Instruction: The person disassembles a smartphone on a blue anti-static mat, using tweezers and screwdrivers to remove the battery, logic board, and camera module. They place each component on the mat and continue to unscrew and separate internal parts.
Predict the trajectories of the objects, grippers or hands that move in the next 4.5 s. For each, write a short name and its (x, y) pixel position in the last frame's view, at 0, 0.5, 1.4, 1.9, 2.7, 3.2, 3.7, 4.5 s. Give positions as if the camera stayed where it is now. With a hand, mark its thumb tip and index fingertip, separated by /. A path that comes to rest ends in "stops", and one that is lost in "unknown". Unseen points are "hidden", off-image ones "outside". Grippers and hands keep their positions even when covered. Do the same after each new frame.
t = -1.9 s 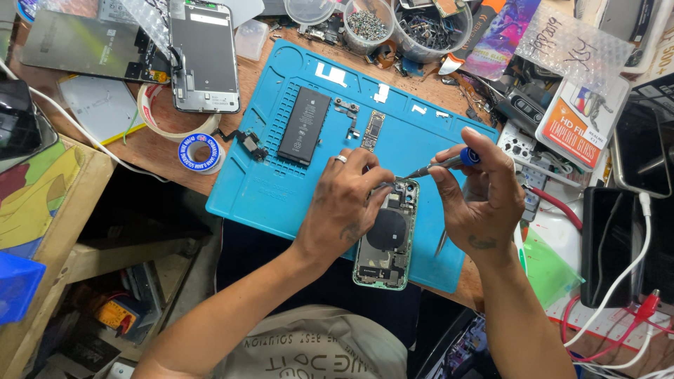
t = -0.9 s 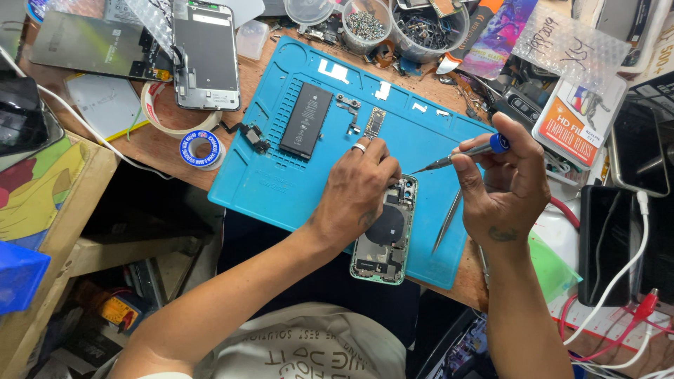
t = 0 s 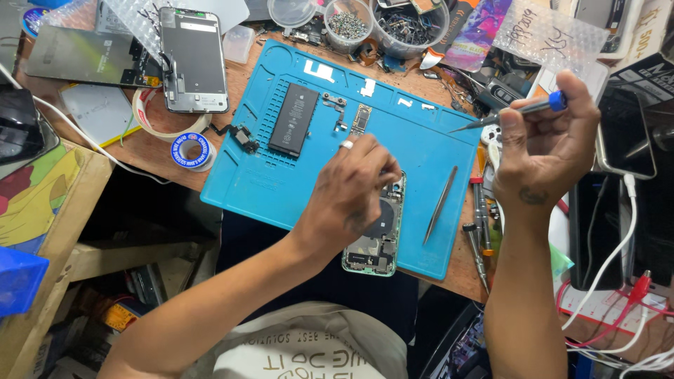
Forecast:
blue-capped precision screwdriver: (510, 115) (525, 106) (501, 107) (505, 105) (510, 106) (522, 104) (520, 106) (501, 108)
left hand: (380, 178)/(387, 175) (451, 111)/(452, 112) (440, 118)/(449, 115) (447, 115)/(449, 120) (454, 123)/(455, 118) (439, 113)/(451, 115) (455, 119)/(448, 112) (447, 101)/(447, 103)
right hand: (506, 117)/(555, 89) (519, 102)/(563, 81) (497, 104)/(536, 81) (500, 103)/(539, 80) (504, 102)/(543, 82) (515, 100)/(558, 81) (515, 101)/(556, 81) (498, 104)/(533, 82)

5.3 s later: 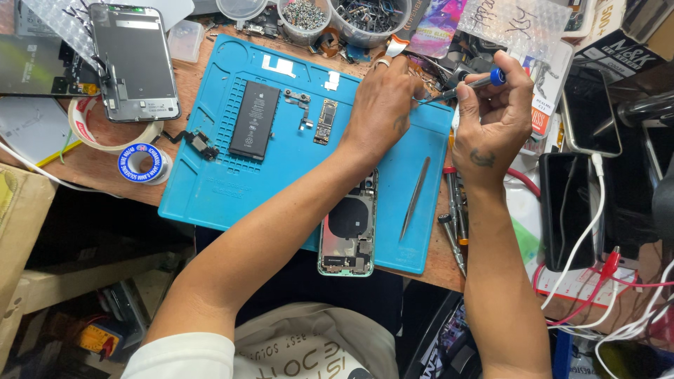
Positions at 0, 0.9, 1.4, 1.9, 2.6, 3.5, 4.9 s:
blue-capped precision screwdriver: (463, 89) (477, 89) (483, 87) (486, 89) (415, 107) (95, 163) (213, 141)
left hand: (408, 99)/(416, 98) (418, 103)/(421, 100) (418, 95)/(418, 97) (412, 88)/(421, 88) (351, 142)/(359, 122) (321, 200)/(323, 160) (323, 202)/(328, 157)
right hand: (460, 84)/(493, 62) (471, 84)/(508, 62) (477, 83)/(518, 62) (480, 82)/(520, 63) (456, 98)/(500, 70) (373, 165)/(387, 126) (347, 162)/(354, 123)

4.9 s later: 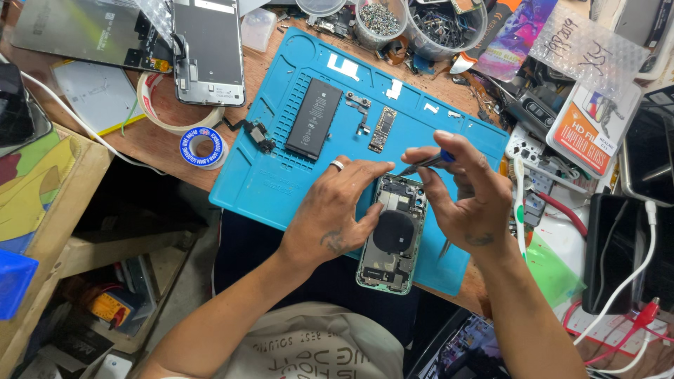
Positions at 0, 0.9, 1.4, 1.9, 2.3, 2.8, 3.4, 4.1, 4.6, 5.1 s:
blue-capped precision screwdriver: (425, 163) (537, 196) (478, 224) (444, 248) stops
red-capped precision screwdriver: (497, 221) (497, 221) (497, 221) (501, 204) (544, 197) (465, 183) (436, 175) (432, 171) (428, 168) (420, 165)
right hand: (419, 174)/(438, 137) (533, 184)/(560, 153) (495, 211)/(507, 186) (496, 209)/(512, 186) (540, 196)/(546, 178) (444, 181)/(488, 162) (417, 178)/(451, 150) (419, 173)/(450, 143) (409, 171)/(445, 140) (406, 172)/(421, 133)

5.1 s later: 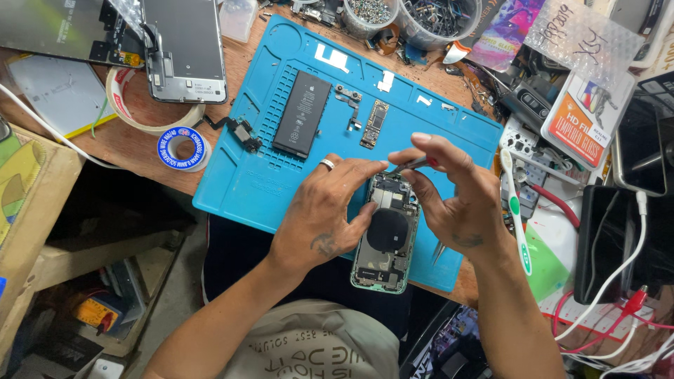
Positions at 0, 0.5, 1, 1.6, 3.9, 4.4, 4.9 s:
red-capped precision screwdriver: (414, 165) (414, 167) (425, 166) (421, 173) (440, 175) (433, 173) (432, 174)
right hand: (399, 174)/(415, 134) (416, 170)/(424, 142) (423, 175)/(447, 137) (407, 176)/(430, 152) (422, 179)/(448, 148) (415, 182)/(433, 160) (415, 183)/(436, 158)

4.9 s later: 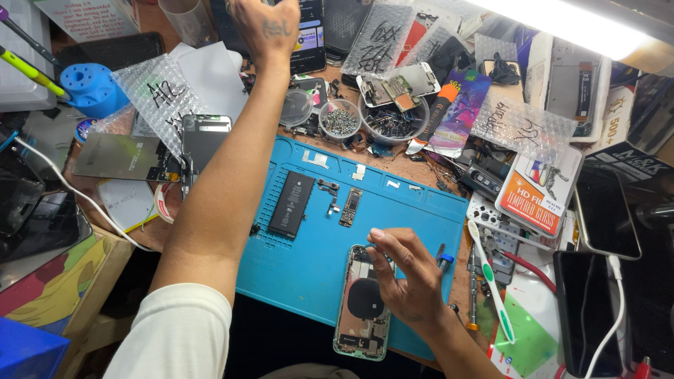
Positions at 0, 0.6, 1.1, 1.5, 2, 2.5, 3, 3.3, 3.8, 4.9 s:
red-capped precision screwdriver: (374, 243) (374, 242) (376, 241) (374, 241) (372, 244) (369, 246) (369, 245) (372, 241) (381, 243) (519, 218)
left hand: outside outside outside outside/(254, 7) outside/(263, 12) (347, 174)/(353, 165) (326, 249)/(336, 236) (334, 259)/(342, 240) (351, 262)/(349, 247) (408, 209)/(418, 208)
right hand: (369, 251)/(374, 230) (368, 252)/(373, 231) (369, 251)/(373, 232) (370, 250)/(374, 231) (369, 253)/(373, 232) (363, 253)/(369, 232) (368, 249)/(376, 220) (368, 249)/(380, 217) (378, 250)/(399, 221) (513, 225)/(586, 207)

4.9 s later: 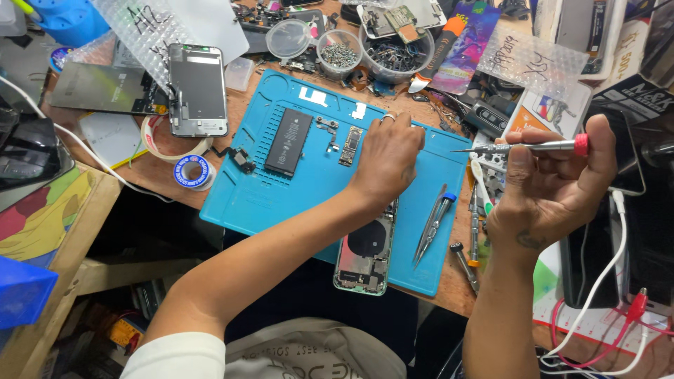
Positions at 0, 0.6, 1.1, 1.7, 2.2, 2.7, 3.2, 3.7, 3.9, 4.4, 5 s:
red-capped precision screwdriver: (522, 147) (528, 146) (524, 145) (520, 146) (516, 145) (398, 174) (364, 176) (364, 174) (360, 172) (355, 173) (349, 175)
left hand: (408, 149)/(417, 148) (422, 147)/(425, 149) (424, 153)/(421, 151) (425, 153)/(425, 149) (407, 148)/(418, 153) (360, 158)/(368, 145) (322, 192)/(338, 167) (323, 195)/(338, 168) stops
right hand: (516, 155)/(591, 132) (521, 152)/(596, 128) (517, 152)/(590, 129) (514, 152)/(587, 128) (511, 150)/(581, 125) (391, 184)/(417, 150) (360, 188)/(371, 154) (360, 187)/(370, 153) (352, 180)/(368, 148) (345, 180)/(356, 149) (346, 187)/(355, 157)

